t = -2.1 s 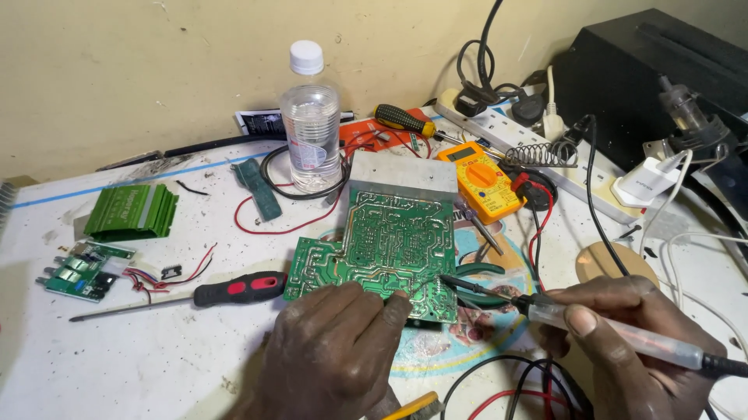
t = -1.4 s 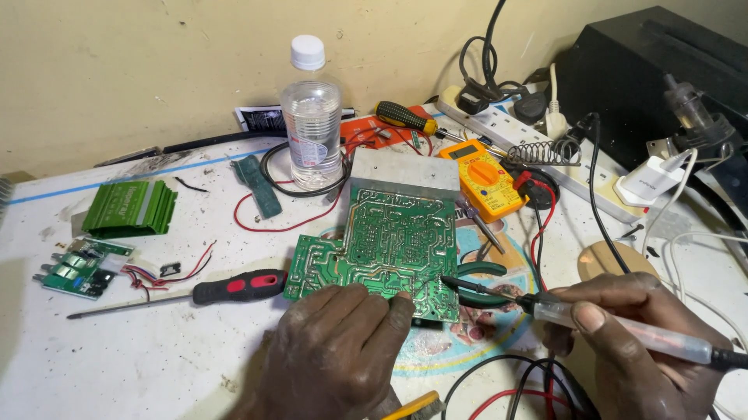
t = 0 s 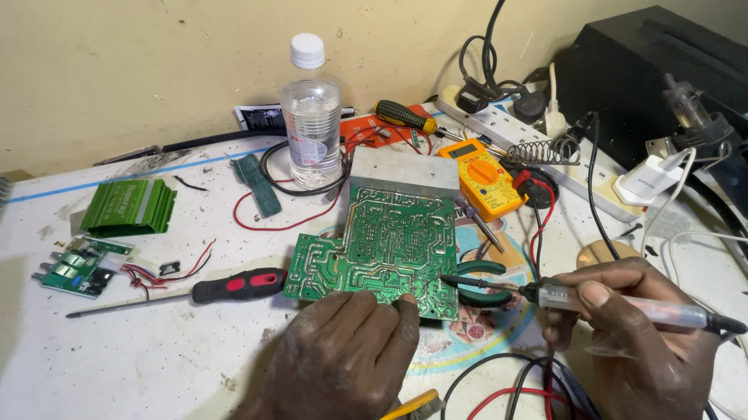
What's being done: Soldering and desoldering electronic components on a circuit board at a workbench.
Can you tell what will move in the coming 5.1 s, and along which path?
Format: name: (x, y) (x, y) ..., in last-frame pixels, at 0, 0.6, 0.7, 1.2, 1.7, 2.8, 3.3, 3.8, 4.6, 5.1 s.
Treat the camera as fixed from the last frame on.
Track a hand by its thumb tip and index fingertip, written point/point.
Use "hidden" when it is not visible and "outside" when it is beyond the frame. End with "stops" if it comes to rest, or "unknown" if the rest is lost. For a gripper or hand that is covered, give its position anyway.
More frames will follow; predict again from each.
soldering iron with clear handle: (590, 303) (591, 304) (590, 303) (590, 304) (590, 304) (591, 306) (591, 306) (592, 305) (592, 299) (585, 282)
thin solder wire: (425, 286) (427, 285) (426, 285) (427, 286) (427, 288) (427, 290) (427, 290) (428, 292) (295, 280) (213, 272)
left hand: (408, 307)/(406, 302) (404, 307)/(408, 301) (405, 307)/(405, 302) (405, 308)/(407, 300) (402, 315)/(409, 300) (404, 314)/(408, 301) (407, 308)/(410, 301) (406, 310)/(412, 301) (280, 217)/(275, 212) (336, 312)/(385, 284)
right hand: (592, 289)/(572, 290) (595, 292)/(573, 287) (592, 291)/(570, 289) (596, 293)/(572, 289) (594, 294)/(570, 290) (596, 294)/(575, 291) (595, 294)/(573, 289) (596, 297)/(575, 294) (598, 288)/(582, 293) (561, 284)/(545, 239)

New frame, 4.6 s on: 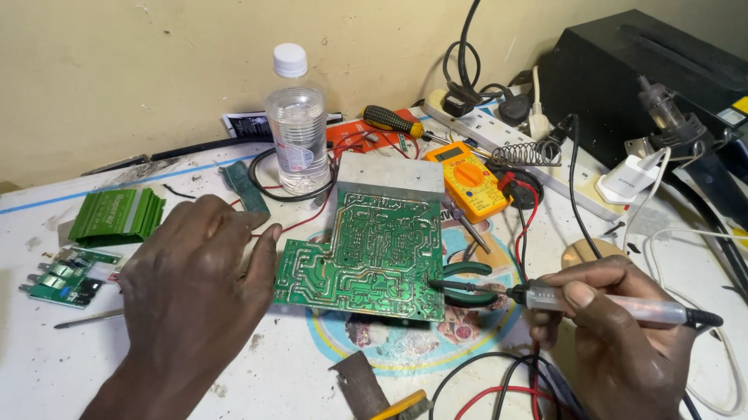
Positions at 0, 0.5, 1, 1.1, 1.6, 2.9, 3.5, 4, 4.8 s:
large green circuit board with heatsink: (378, 250) (365, 246) (402, 225) (411, 211) (415, 179) (393, 156) (393, 156) (381, 164) (365, 156)
soldering iron with clear handle: (573, 302) (564, 287) (499, 212) (511, 210) (493, 196) (509, 236) (497, 245) (495, 235) (474, 237)
thin solder wire: (286, 285) (207, 276) stops
left hand: (266, 229)/(261, 224) (324, 321)/(371, 293) (358, 216)/(400, 192) (360, 179)/(405, 145) (385, 99)/(377, 111) (423, 230)/(446, 190) (423, 239)/(440, 204) (413, 224)/(426, 183) (424, 239)/(406, 195)
right hand: (577, 292)/(564, 296) (540, 289)/(526, 245) (464, 241)/(458, 200) (463, 220)/(470, 183) (455, 191)/(463, 173) (465, 221)/(468, 201) (459, 228)/(460, 209) (454, 222)/(453, 210) (446, 227)/(444, 198)

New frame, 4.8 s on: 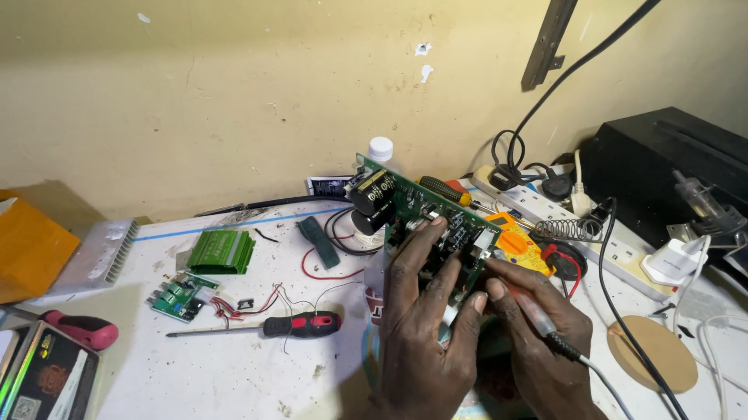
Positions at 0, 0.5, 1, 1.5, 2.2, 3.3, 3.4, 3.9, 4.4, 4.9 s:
large green circuit board with heatsink: (427, 222) (416, 239) (366, 283) (352, 309) (366, 299) (458, 215) (451, 219) (364, 303) (361, 316) (360, 312)
soldering iron with clear handle: (517, 297) (490, 298) (433, 333) (409, 360) (436, 323) (549, 282) (545, 286) (414, 339) (484, 329) (473, 353)
left hand: (476, 292)/(464, 257) (447, 302)/(434, 267) (298, 321)/(346, 307) (313, 349)/(333, 321) (332, 341)/(364, 306) (460, 255)/(483, 255) (453, 250)/(476, 254) (314, 293)/(389, 287) (307, 313)/(367, 310) (277, 311)/(351, 301)
right hand: (492, 287)/(490, 261) (472, 341)/(469, 295) (445, 374)/(406, 344) outside/(385, 379) (418, 369)/(409, 337) (508, 280)/(531, 250) (504, 285)/(521, 253) (422, 378)/(388, 352) (526, 340)/(479, 293) (490, 355)/(468, 339)

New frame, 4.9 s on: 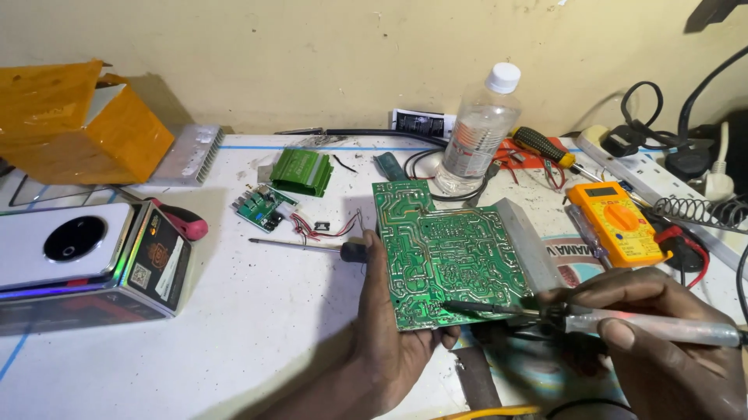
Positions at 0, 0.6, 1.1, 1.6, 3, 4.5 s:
soldering iron with clear handle: (594, 323) (591, 325) (585, 325) (580, 325) (583, 312) (577, 346)
left hand: (370, 238)/(441, 244) (376, 236)/(420, 243) (374, 235)/(415, 242) (374, 236)/(414, 242) (374, 238)/(419, 235) (372, 245)/(429, 242)
right hand: (621, 329)/(585, 308) (614, 335)/(582, 308) (606, 336)/(574, 311) (603, 338)/(568, 311) (595, 337)/(552, 306) (587, 370)/(559, 331)

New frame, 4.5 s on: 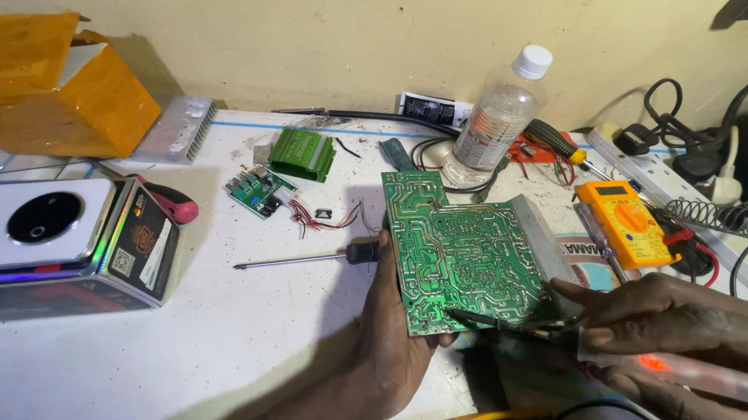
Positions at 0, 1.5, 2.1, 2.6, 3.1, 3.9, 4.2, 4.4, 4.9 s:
soldering iron with clear handle: (608, 351) (616, 347) (626, 340) (624, 347) (620, 347) (620, 317) stops
left hand: (383, 235)/(442, 234) (389, 230)/(442, 239) (390, 233)/(448, 269) (382, 234)/(451, 233) (376, 240)/(405, 241) (377, 235)/(405, 222) (379, 233)/(405, 222) (378, 231)/(402, 222) (380, 239)/(403, 228)
right hand: (617, 376)/(590, 335) (636, 363)/(609, 339) (637, 357)/(618, 332) (638, 357)/(608, 316) (634, 312)/(606, 276) (651, 312)/(610, 296) (645, 306)/(607, 293) (648, 302)/(608, 293) (654, 304)/(615, 296)

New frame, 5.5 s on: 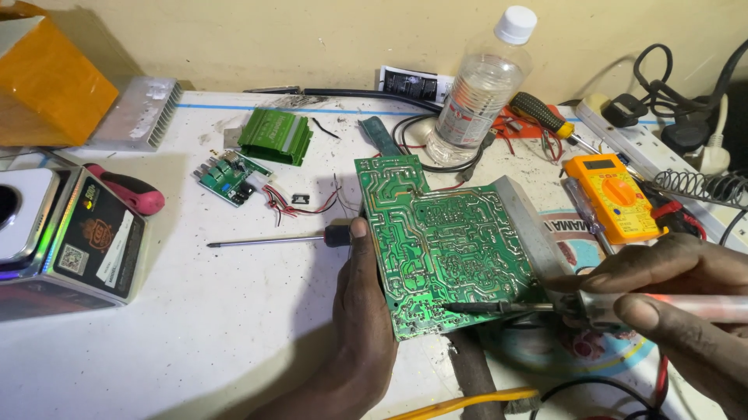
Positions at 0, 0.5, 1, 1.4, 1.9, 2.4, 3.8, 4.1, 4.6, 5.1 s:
large green circuit board with heatsink: (450, 249) (450, 247) (450, 247) (450, 247) (453, 244) (448, 225) (435, 226) stops
soldering iron with clear handle: (605, 308) (608, 324) (610, 314) (609, 311) (607, 316) (590, 252) (534, 231) (533, 230) (535, 228) (540, 231)
left hand: (355, 226)/(394, 210) (358, 219)/(405, 203) (355, 225)/(415, 223) (354, 223)/(417, 226) (353, 219)/(404, 216) (358, 183)/(403, 195) (347, 178)/(407, 178) (345, 179)/(407, 161) (347, 181)/(399, 186) (346, 179)/(400, 182)
right hand: (634, 308)/(604, 294) (624, 305)/(604, 288) (629, 315)/(606, 297) (624, 311)/(602, 294) (607, 318)/(593, 306) (580, 285)/(577, 231) (548, 236)/(522, 225) (544, 232)/(516, 223) (544, 232)/(516, 223) (551, 234)/(524, 224)

